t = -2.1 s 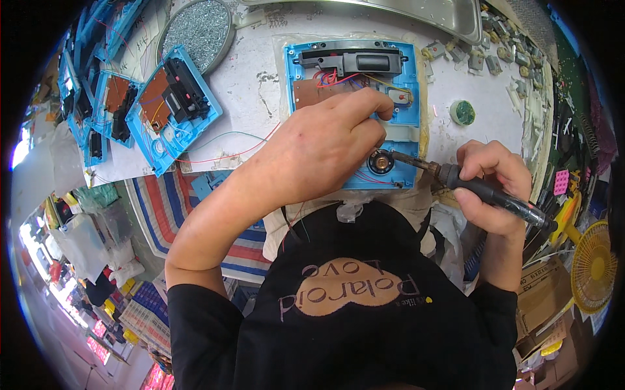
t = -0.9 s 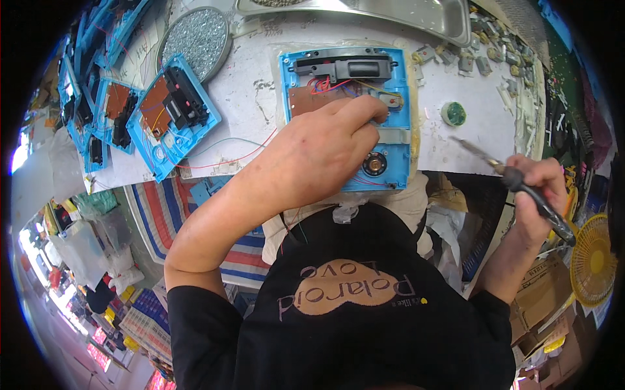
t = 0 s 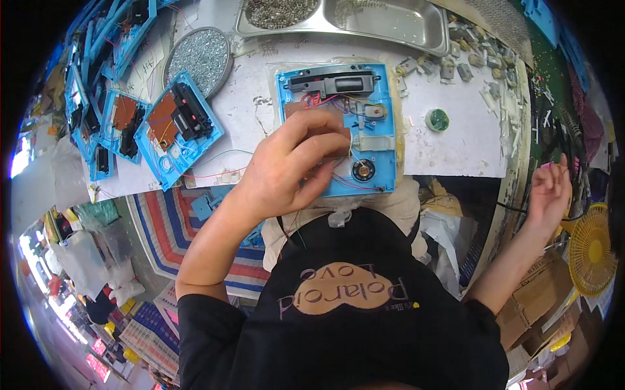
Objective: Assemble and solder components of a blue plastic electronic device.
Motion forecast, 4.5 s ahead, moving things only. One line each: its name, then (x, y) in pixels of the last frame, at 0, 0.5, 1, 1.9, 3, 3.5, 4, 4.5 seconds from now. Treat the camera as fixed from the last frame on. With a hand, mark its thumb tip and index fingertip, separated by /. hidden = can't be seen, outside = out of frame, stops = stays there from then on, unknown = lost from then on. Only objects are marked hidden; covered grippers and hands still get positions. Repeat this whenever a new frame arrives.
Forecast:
black soldering iron: (568, 151) (568, 151) (586, 192) (446, 183) (577, 182) (592, 186) (570, 138) hidden
left hand: (329, 164)/(347, 143) (351, 157)/(361, 151) (348, 161)/(353, 154) (351, 155)/(353, 150) (344, 160)/(349, 151) (339, 162)/(349, 153) (346, 163)/(354, 153) (317, 170)/(336, 156)
right hand: (564, 172)/(560, 154) (573, 166)/(571, 160) (592, 214)/(586, 211) (458, 199)/(451, 175) (588, 221)/(587, 199) (598, 190)/(596, 183) (542, 165)/(538, 148) (374, 179)/(382, 168)

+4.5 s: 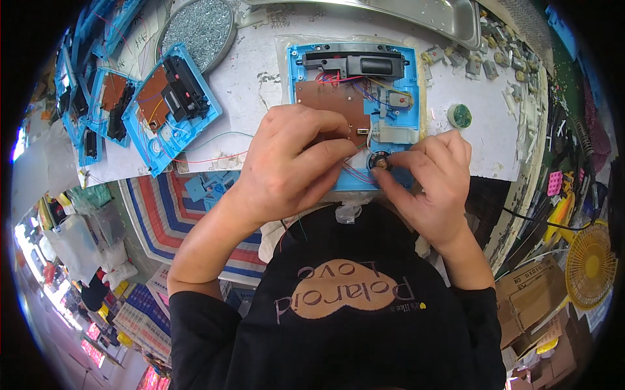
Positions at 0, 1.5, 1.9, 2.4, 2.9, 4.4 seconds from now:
left hand: (325, 160)/(349, 147) (360, 154)/(373, 144) (358, 158)/(382, 147) (373, 123)/(393, 101) (372, 131)/(385, 101) (390, 76)/(421, 50)
right hand: (386, 173)/(397, 162) (384, 176)/(396, 166) (389, 175)/(403, 167) (408, 101)/(427, 106) (407, 120)/(415, 115) unknown

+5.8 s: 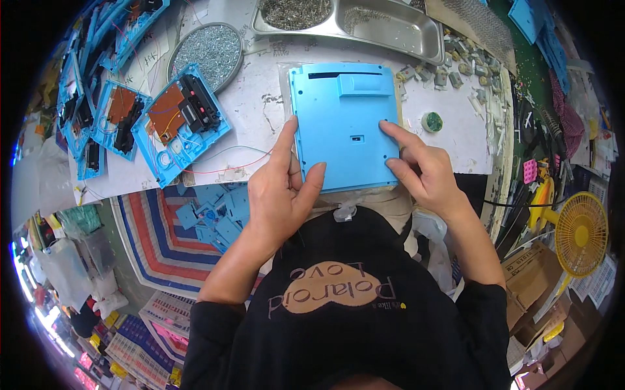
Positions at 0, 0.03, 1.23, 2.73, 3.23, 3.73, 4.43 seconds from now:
left hand: (320, 168)/(288, 120) (320, 168)/(289, 121) (201, 45)/(195, 44) (309, 97)/(293, 96) (217, 60)/(204, 57) (195, 41)/(187, 44) (207, 24)/(198, 31)
right hand: (389, 164)/(383, 122) (388, 164)/(382, 122) (231, 44)/(229, 38) (251, 26)/(251, 18) (205, 25)/(210, 21) (405, 122)/(410, 118) (393, 122)/(398, 117)

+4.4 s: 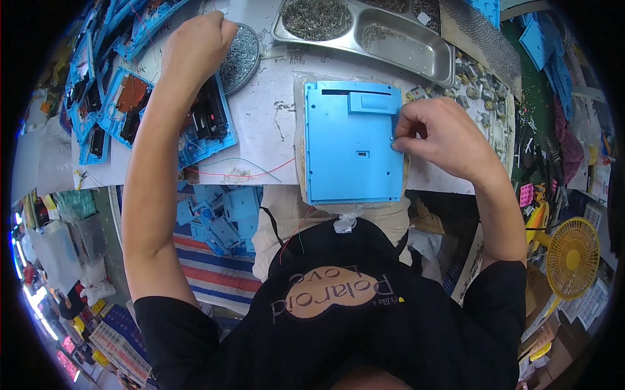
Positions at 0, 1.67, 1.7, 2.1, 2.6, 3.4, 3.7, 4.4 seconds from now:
gray electric screwdriver: hidden (520, 175) (520, 172) (505, 129) (538, 182) (479, 265) (488, 240) (530, 102)
left hand: (228, 23)/(217, 28) (349, 170)/(355, 163) (349, 170)/(353, 163) (325, 131)/(324, 116) (232, 40)/(224, 37) (358, 176)/(348, 176) (360, 178)/(352, 176) (358, 178)/(346, 178)
right hand: (401, 141)/(406, 136) (511, 221)/(502, 101) (504, 222)/(494, 103) (483, 175)/(458, 85) (512, 199)/(503, 132) (406, 246)/(425, 234) (403, 213)/(422, 204) (475, 107)/(488, 94)

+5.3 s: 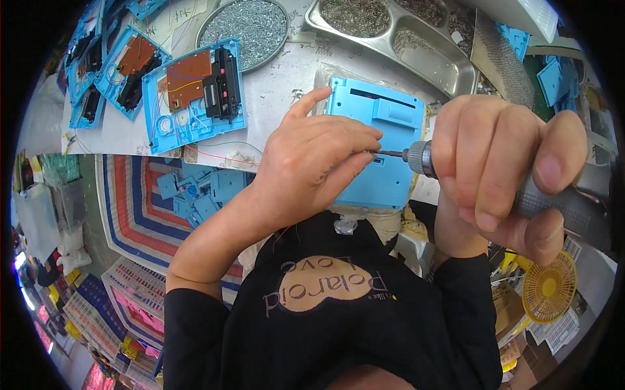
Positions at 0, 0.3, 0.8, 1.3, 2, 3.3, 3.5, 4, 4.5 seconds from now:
gray electric screwdriver: (537, 190) (520, 193) (493, 209) (495, 202) (526, 190) (552, 177) (550, 172) (520, 24) (546, 225)
left hand: (365, 155)/(369, 149) (348, 153)/(353, 148) (354, 143)/(355, 140) (360, 125)/(359, 120) (363, 119)/(356, 115) (279, 49)/(278, 41) (259, 31)/(253, 17) (566, 83)/outside (426, 179)/(455, 109)
right hand: (542, 253)/(554, 186) (511, 245)/(522, 176) (481, 245)/(486, 187) (510, 243)/(514, 182) (522, 244)/(539, 189) (543, 193)/(546, 145) (535, 167)/(530, 118) (445, 32)/(446, 29) (502, 208)/(502, 170)

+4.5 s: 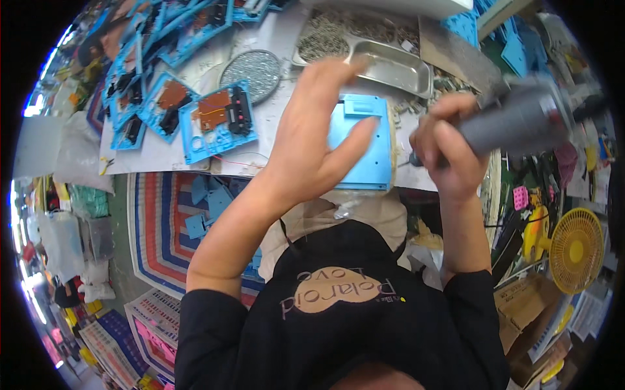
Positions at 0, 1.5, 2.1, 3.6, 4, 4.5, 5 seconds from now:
gray electric screwdriver: (493, 127) (472, 146) (460, 140) (428, 58) (440, 42) (383, 44) (404, 56)
left hand: (370, 127)/(363, 71) (363, 167)/(362, 155) (375, 170)/(372, 162) (365, 147)/(350, 148) (362, 144)/(356, 138) (327, 151)/(327, 146) (234, 82)/(231, 81)
right hand: (438, 126)/(431, 104) (412, 150)/(409, 120) (429, 148)/(423, 115) (379, 61)/(384, 59) (418, 46)/(402, 25) (399, 62)/(364, 29) (411, 76)/(397, 47)

